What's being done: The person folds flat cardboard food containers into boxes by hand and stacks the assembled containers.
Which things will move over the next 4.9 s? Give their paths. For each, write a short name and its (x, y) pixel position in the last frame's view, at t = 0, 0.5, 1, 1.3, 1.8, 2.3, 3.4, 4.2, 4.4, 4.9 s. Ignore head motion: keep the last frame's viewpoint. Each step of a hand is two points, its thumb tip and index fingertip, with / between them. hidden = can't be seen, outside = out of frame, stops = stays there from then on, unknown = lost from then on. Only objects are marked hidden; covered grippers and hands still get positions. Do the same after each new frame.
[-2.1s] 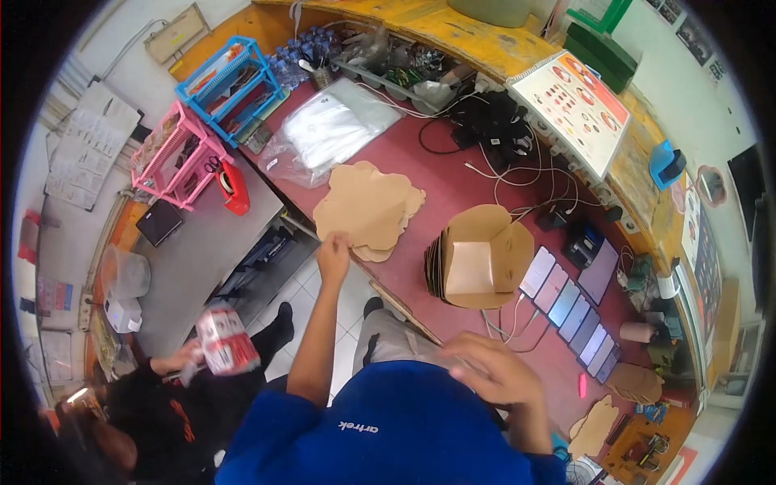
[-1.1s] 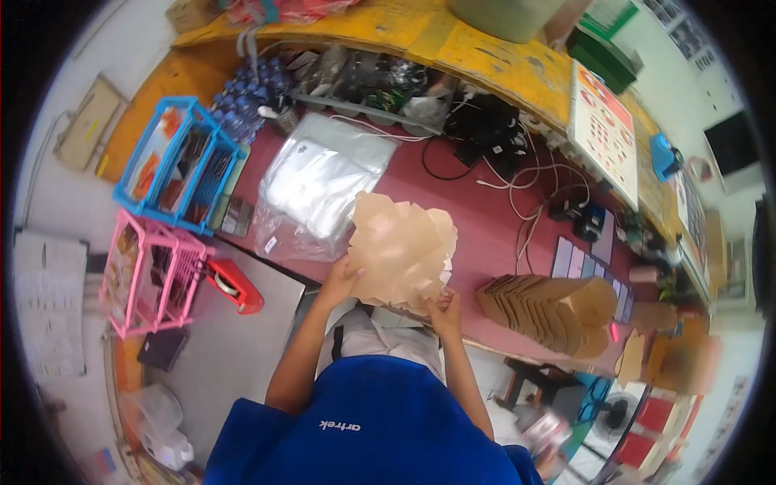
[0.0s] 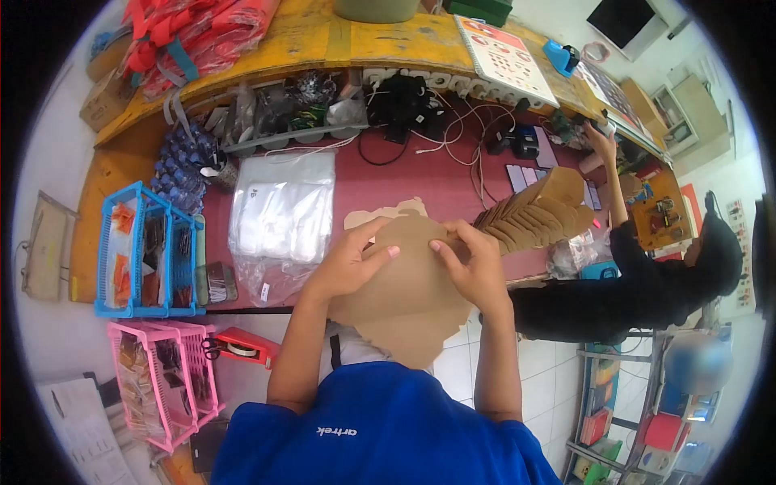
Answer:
brown cardboard food container: (404, 291) (412, 267) (448, 253) (408, 225) (420, 208) (434, 227) (423, 227) (426, 276) (427, 256) (428, 274)
left hand: (397, 252)/(403, 229) (357, 245)/(355, 211) (336, 227)/(316, 208) (394, 248)/(409, 216) (402, 240)/(406, 219) (402, 249)/(403, 230) (416, 234)/(424, 213) (425, 220)/(430, 221) (425, 227)/(426, 226) (415, 238)/(417, 240)
right hand: (433, 251)/(441, 227) (463, 265)/(473, 234) (488, 280)/(488, 261) (430, 292)/(414, 272) (429, 279)/(433, 244) (446, 233)/(446, 194) (434, 224)/(438, 211) (442, 232)/(446, 228) (439, 238)/(440, 232) (446, 254)/(447, 249)

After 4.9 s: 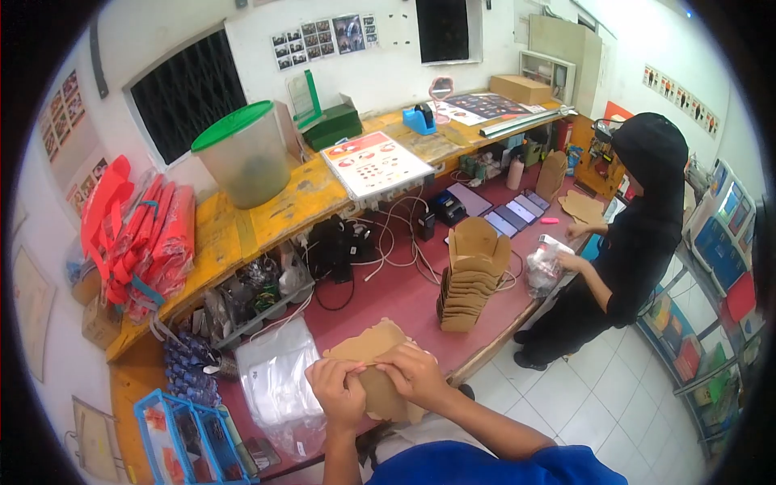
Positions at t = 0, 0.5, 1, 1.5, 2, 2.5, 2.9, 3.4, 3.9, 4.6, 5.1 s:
brown cardboard food container: (381, 386) (394, 399) (389, 402) (385, 367) (376, 322) (377, 318) (375, 318) (375, 323) (364, 319) (383, 327) (391, 373)
left hand: (357, 366)/(357, 367) (376, 378)/(375, 377) (363, 379)/(367, 379) (358, 356)/(350, 352) (372, 344)/(370, 323) (372, 347)/(374, 327) (374, 348)/(369, 326) (380, 354)/(380, 335) (375, 351)/(375, 332) (391, 346)/(394, 332) (394, 396)/(393, 375)
right hand: (382, 366)/(380, 362) (390, 378)/(390, 374) (385, 377)/(381, 375) (406, 357)/(400, 356) (409, 368)/(406, 360) (407, 361)/(412, 356) (409, 348)/(413, 345) (406, 349)/(412, 345) (404, 346)/(408, 337) (415, 340)/(422, 324) (423, 337)/(411, 326)

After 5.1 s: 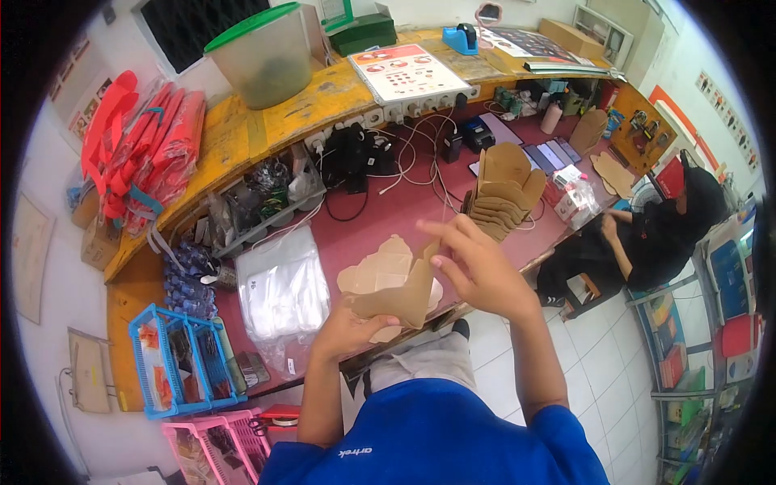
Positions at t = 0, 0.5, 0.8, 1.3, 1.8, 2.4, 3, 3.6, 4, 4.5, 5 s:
brown cardboard food container: (398, 295) (411, 295) (416, 302) (404, 284) (405, 274) (406, 291) (406, 299) (396, 291) (388, 283) (386, 291) (386, 299)
left hand: (396, 321)/(399, 297) (410, 293)/(406, 279) (411, 293)/(412, 283) (393, 284)/(393, 280) (393, 273)/(387, 266) (398, 268)/(396, 265) (398, 267)/(398, 265) (386, 274)/(386, 268) (375, 281)/(370, 258) (383, 286)/(386, 263) (385, 287)/(393, 265)
right hand: (441, 259)/(429, 243) (434, 269)/(433, 259) (434, 282)/(427, 272) (412, 287)/(409, 262) (411, 273)/(415, 268) (414, 274)/(415, 267) (412, 271)/(413, 267) (410, 274)/(410, 269) (419, 254)/(417, 249) (421, 267)/(416, 254) (433, 287)/(406, 275)

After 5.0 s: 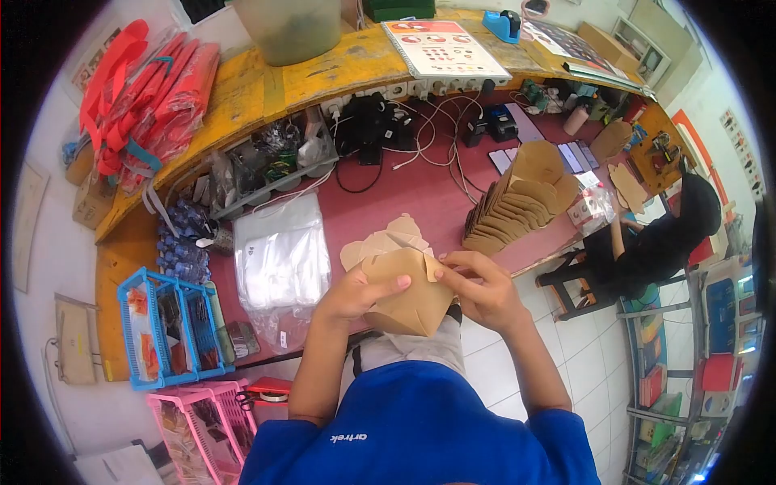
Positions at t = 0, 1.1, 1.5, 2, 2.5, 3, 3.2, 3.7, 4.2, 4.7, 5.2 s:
brown cardboard food container: (405, 291) (409, 291) (407, 290) (410, 288) (416, 287) (422, 297) (416, 290) (446, 317) (450, 301) (455, 288) (445, 265)
left hand: (406, 278)/(415, 254) (410, 281)/(418, 263) (413, 279)/(421, 262) (416, 278)/(423, 258) (417, 276)/(423, 262) (427, 291)/(431, 277) (429, 300)/(432, 285) (421, 359)/(420, 353) (460, 326)/(449, 290) (445, 289)/(447, 264) (443, 261)/(444, 243)
right hand: (456, 284)/(434, 269) (456, 283)/(434, 273) (450, 286)/(433, 273) (447, 272)/(438, 263) (443, 274)/(440, 266) (447, 284)/(450, 273) (443, 295)/(446, 286) (487, 292)/(480, 252) (479, 300)/(481, 278) (459, 282)/(464, 247) (456, 260)/(458, 248)

